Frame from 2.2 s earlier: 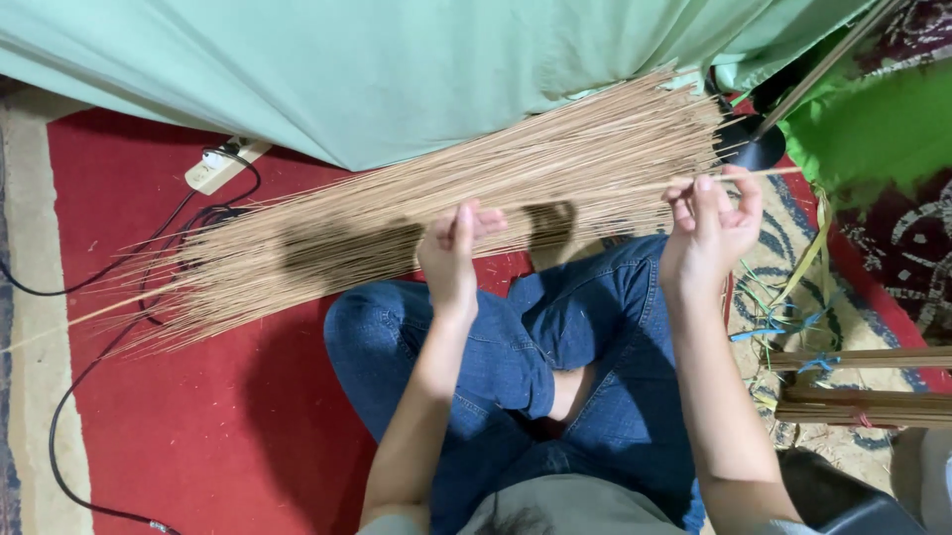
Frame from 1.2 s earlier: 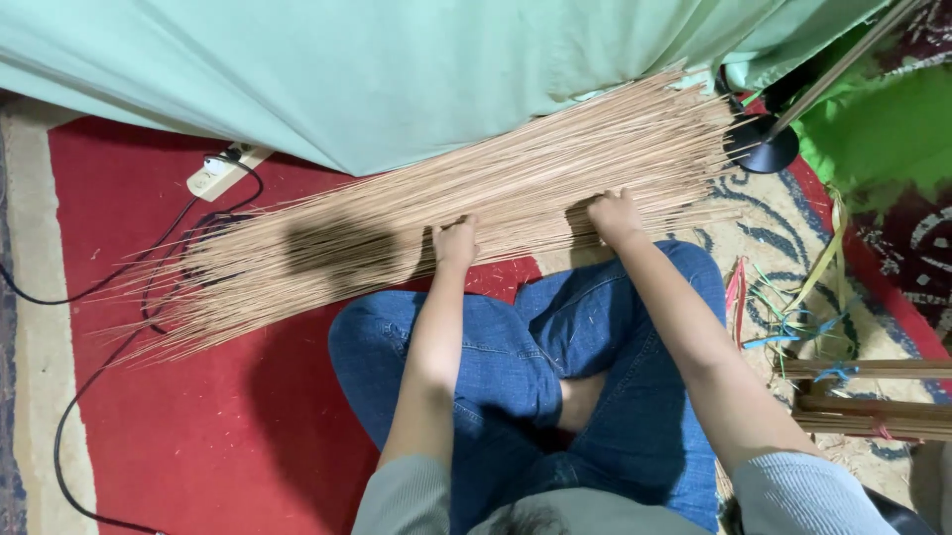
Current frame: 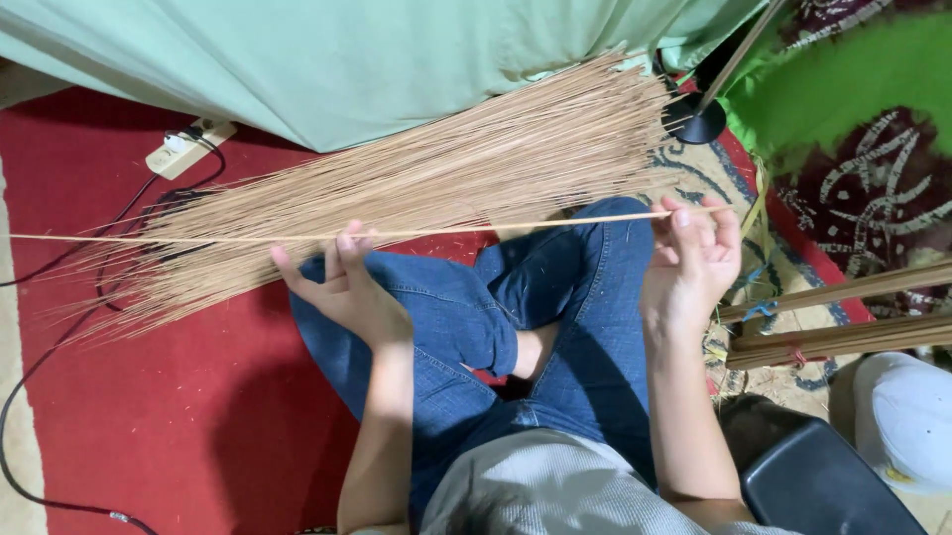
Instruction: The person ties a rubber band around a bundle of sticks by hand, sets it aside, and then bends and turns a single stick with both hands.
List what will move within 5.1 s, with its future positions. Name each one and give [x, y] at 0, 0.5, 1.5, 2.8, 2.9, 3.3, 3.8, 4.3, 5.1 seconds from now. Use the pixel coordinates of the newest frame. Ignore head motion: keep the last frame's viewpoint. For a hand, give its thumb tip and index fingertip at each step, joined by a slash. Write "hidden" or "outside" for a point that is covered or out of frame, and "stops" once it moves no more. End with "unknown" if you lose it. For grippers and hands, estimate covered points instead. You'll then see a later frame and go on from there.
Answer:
thin tan stick: [320, 238] [348, 258] [347, 278] [357, 253] [354, 256] [357, 261] [358, 267] [356, 263] [354, 276]
left hand: [352, 240]/[285, 250] [474, 246]/[481, 242] [467, 254]/[471, 252] [456, 248]/[464, 245] [460, 248]/[467, 245] [460, 250]/[468, 247] [466, 253]/[469, 245] [474, 254]/[480, 246] [476, 256]/[483, 253]
right hand: [679, 212]/[709, 203] [650, 252]/[659, 250] [644, 259]/[645, 253] [666, 263]/[662, 240] [670, 259]/[667, 248] [676, 254]/[676, 250] [658, 261]/[660, 253] [670, 249]/[660, 243] [607, 250]/[605, 251]

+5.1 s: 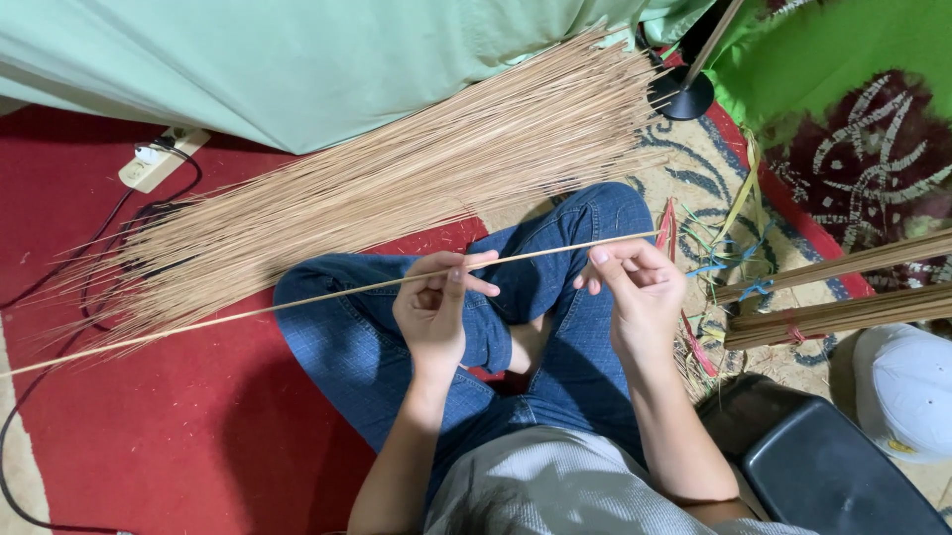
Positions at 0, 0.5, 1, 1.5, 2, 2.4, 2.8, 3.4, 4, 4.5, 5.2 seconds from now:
thin tan stick: [330, 296] [336, 285] [333, 296] [337, 294] [336, 290] [348, 285] [348, 288] [339, 302] [344, 295] [362, 292] [467, 260]
left hand: [457, 266]/[464, 261] [457, 263]/[462, 252] [469, 268]/[473, 261] [466, 265]/[473, 258] [469, 265]/[473, 255] [485, 265]/[491, 256] [486, 270]/[492, 263] [488, 273]/[492, 270] [492, 272]/[497, 266] [508, 266]/[519, 255] [452, 255]/[479, 248]
right hand: [594, 248]/[592, 250] [638, 249]/[604, 233] [621, 246]/[617, 245] [580, 273]/[576, 274] [638, 249]/[626, 244] [596, 260]/[605, 248] [636, 264]/[610, 247] [605, 259]/[607, 261] [614, 263]/[598, 243] [618, 251]/[619, 247] [653, 251]/[659, 246]

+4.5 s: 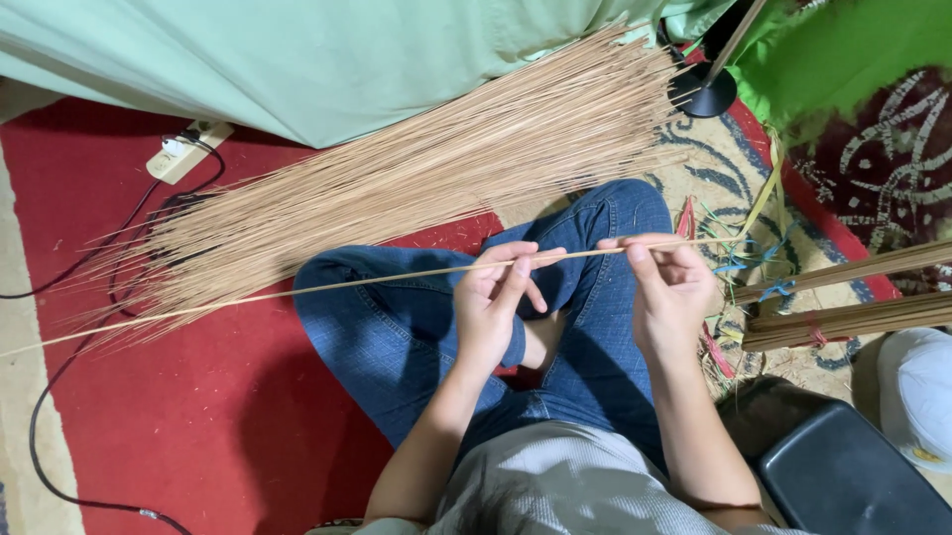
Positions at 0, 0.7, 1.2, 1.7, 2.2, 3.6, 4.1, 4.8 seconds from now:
thin tan stick: [378, 279] [482, 250] [467, 253] [426, 281] [443, 278] [479, 299] [466, 301] [453, 301]
left hand: [522, 256]/[534, 247] [467, 245]/[494, 239] [475, 250]/[494, 240] [513, 263]/[523, 265] [521, 293]/[532, 287] [530, 292]/[531, 310] [527, 292]/[530, 308] [527, 288]/[529, 302]
right hand: [634, 244]/[635, 240] [669, 245]/[675, 240] [658, 250]/[651, 249] [677, 239]/[783, 247] [665, 236]/[662, 253] [607, 273]/[643, 288] [635, 267]/[640, 290] [607, 271]/[638, 284]

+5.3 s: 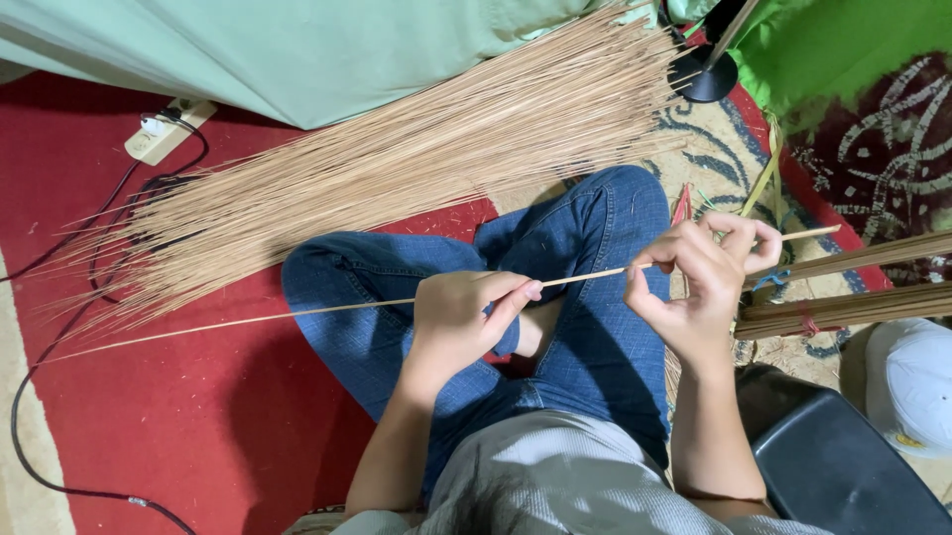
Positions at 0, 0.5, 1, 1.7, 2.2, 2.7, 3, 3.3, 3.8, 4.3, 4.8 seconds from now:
right hand: [620, 260]/[635, 269] [601, 266]/[641, 277] [619, 260]/[633, 271] [618, 261]/[636, 272] [595, 272]/[636, 276] [612, 270]/[643, 283] [624, 270]/[644, 283] [644, 266]/[645, 281] [640, 264]/[641, 281] [633, 262]/[640, 277] [616, 268]/[630, 274]

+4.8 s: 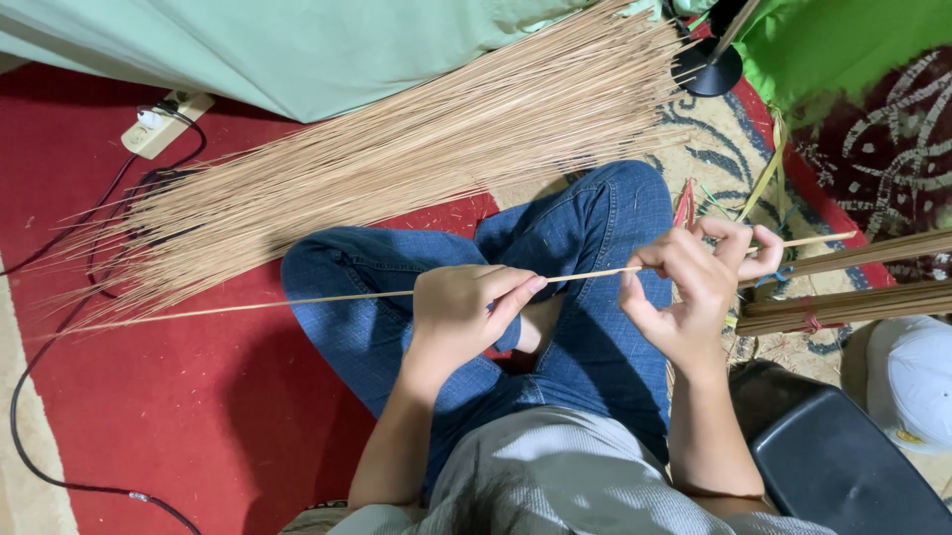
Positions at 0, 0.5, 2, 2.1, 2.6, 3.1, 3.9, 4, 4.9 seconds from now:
right hand: [618, 265]/[632, 270] [618, 258]/[629, 272] [579, 266]/[623, 272] [583, 265]/[621, 273] [593, 259]/[624, 272] [580, 267]/[624, 274] [597, 256]/[619, 266] [597, 255]/[620, 264] [594, 259]/[605, 266]

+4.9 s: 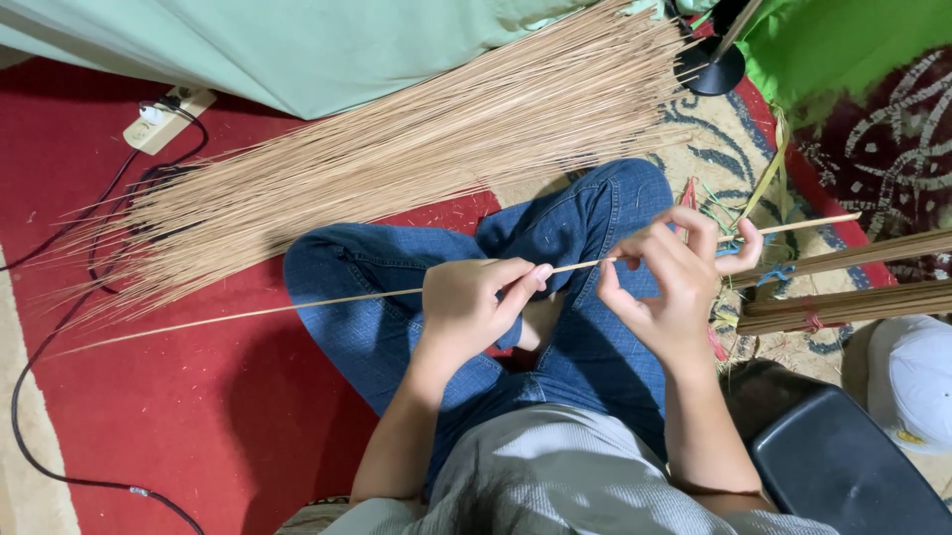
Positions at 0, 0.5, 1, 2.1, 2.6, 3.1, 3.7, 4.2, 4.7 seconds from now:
thin tan stick: [457, 284] [456, 288] [443, 290] [453, 283] [437, 288] [444, 288] stops
left hand: [544, 279]/[538, 281] [546, 284]/[542, 290] [544, 282]/[540, 287] [524, 281]/[518, 287] [540, 288]/[538, 277] [546, 287]/[544, 279] [546, 288]/[545, 285] [550, 288]/[540, 285] [551, 282]/[537, 289]
right hand: [598, 255]/[609, 263] [584, 258]/[620, 270] [576, 263]/[616, 269] [592, 260]/[619, 268] [576, 264]/[592, 264] [584, 264]/[599, 272] [576, 267]/[603, 273] [577, 268]/[595, 272] [580, 261]/[589, 275]

